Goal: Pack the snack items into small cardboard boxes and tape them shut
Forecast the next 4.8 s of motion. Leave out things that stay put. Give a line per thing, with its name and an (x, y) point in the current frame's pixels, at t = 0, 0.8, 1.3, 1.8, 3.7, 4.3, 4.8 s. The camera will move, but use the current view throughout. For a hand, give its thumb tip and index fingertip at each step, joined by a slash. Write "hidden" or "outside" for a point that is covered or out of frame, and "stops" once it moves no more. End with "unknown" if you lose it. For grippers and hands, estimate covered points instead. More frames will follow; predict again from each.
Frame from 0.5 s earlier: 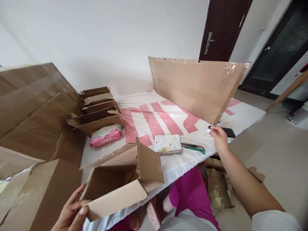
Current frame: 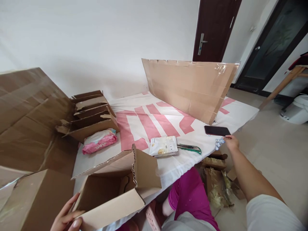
small open cardboard box: hidden (95, 181) (92, 158) (73, 158) (73, 158) (73, 158) (70, 146)
white Super Meal snack pack: (164, 146) (164, 146) (164, 146) (162, 149) (111, 160) (105, 162) (96, 159)
right hand: (226, 130)/(227, 130) (166, 157)/(162, 147) (166, 156)/(162, 148) (168, 155)/(163, 149) (133, 156)/(136, 146) (134, 157)/(135, 150) (134, 158)/(133, 153)

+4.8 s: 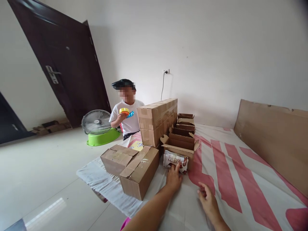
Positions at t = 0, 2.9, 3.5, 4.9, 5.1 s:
white Super Meal snack pack: (175, 162) (179, 157) stops
small taped cardboard box: (141, 171) (180, 195) (213, 217) (210, 215) (211, 214)
left hand: (180, 177)/(180, 163) (160, 210)/(170, 196) (189, 229)/(189, 210) (188, 221)/(191, 217) (187, 220)/(192, 215)
right hand: (199, 190)/(199, 184) (205, 185)/(204, 180) outside (272, 228)/(240, 212) outside/(248, 212)

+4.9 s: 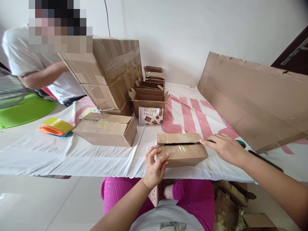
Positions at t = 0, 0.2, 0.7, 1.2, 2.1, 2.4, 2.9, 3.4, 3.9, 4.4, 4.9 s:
small taped cardboard box: (182, 150) (182, 149) (185, 152) (181, 150) (181, 149) (177, 148) (172, 149) (174, 150) (173, 154) stops
green utility knife: (226, 142) (219, 144) (223, 159) stops
left hand: (164, 159)/(167, 156) (164, 159)/(167, 155) (162, 162)/(163, 160) (153, 165)/(155, 159) (164, 147)/(163, 144) (157, 144)/(152, 141) (156, 144)/(151, 141) (159, 143)/(152, 142) (161, 146)/(152, 142) (163, 146)/(155, 144) unknown
right hand: (217, 143)/(200, 141) (217, 146)/(205, 139) (211, 148)/(209, 145) (182, 161)/(183, 156) (176, 169)/(172, 154) (170, 165)/(169, 153) (210, 158)/(209, 156) (202, 156)/(199, 155) (233, 166)/(231, 164) (258, 184)/(256, 183) (251, 182)/(250, 177)

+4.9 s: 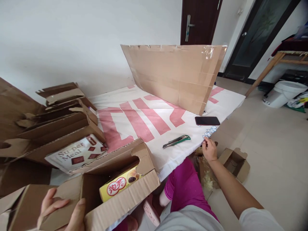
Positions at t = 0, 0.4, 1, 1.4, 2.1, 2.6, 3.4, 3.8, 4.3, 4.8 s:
small taped cardboard box: (115, 189) (116, 189) (121, 193) (123, 180) (73, 173) (73, 173) (73, 173) (63, 170) (66, 156) (57, 158)
yellow snack box: (120, 184) (120, 184) (109, 197) (121, 170) (132, 173) (139, 168) (140, 133) (137, 138) (137, 139) (133, 141)
right hand: (204, 142)/(203, 138) (199, 136)/(198, 133) (119, 199)/(109, 201) (132, 169)/(114, 165) (147, 168)/(136, 165) (157, 164)/(155, 153) (146, 135)/(148, 133) (145, 140)/(149, 134) (143, 141)/(148, 135) (142, 144)/(146, 136)

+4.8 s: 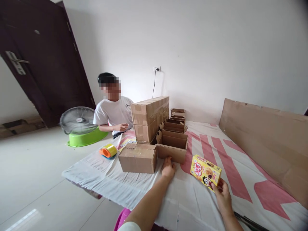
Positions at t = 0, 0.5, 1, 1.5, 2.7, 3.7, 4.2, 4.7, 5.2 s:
small taped cardboard box: (138, 158) (138, 158) (138, 158) (135, 159) (198, 199) (191, 198) (192, 193) (193, 193) (199, 195)
yellow snack box: (206, 172) (189, 170) (170, 158) stops
green utility knife: (250, 223) (250, 223) (250, 223) (250, 223) (250, 223) (195, 178) (233, 188) (248, 212) outside
left hand: (173, 165)/(173, 158) (169, 160)/(169, 157) (166, 166)/(164, 154) (150, 159)/(146, 150) (192, 206)/(192, 194) (191, 205)/(188, 195) (190, 204)/(188, 192) (187, 207)/(189, 195) (175, 205)/(173, 190)
right hand: (212, 182)/(216, 178) (196, 178)/(199, 172) (177, 175)/(179, 166) (177, 175)/(179, 167) (236, 212)/(232, 197) (178, 180)/(172, 173) (204, 186)/(204, 192) (230, 197)/(230, 201) (232, 202)/(228, 191)

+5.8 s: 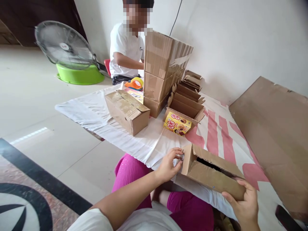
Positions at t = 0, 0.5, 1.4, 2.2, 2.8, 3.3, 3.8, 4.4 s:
small taped cardboard box: (213, 173) (211, 166) stops
left hand: (181, 161)/(183, 155) (173, 158)/(176, 160) (186, 184)/(190, 187) (189, 186)/(191, 189) (189, 188)/(192, 191) stops
right hand: (223, 190)/(237, 182) (225, 185)/(243, 184) outside outside outside outside outside outside

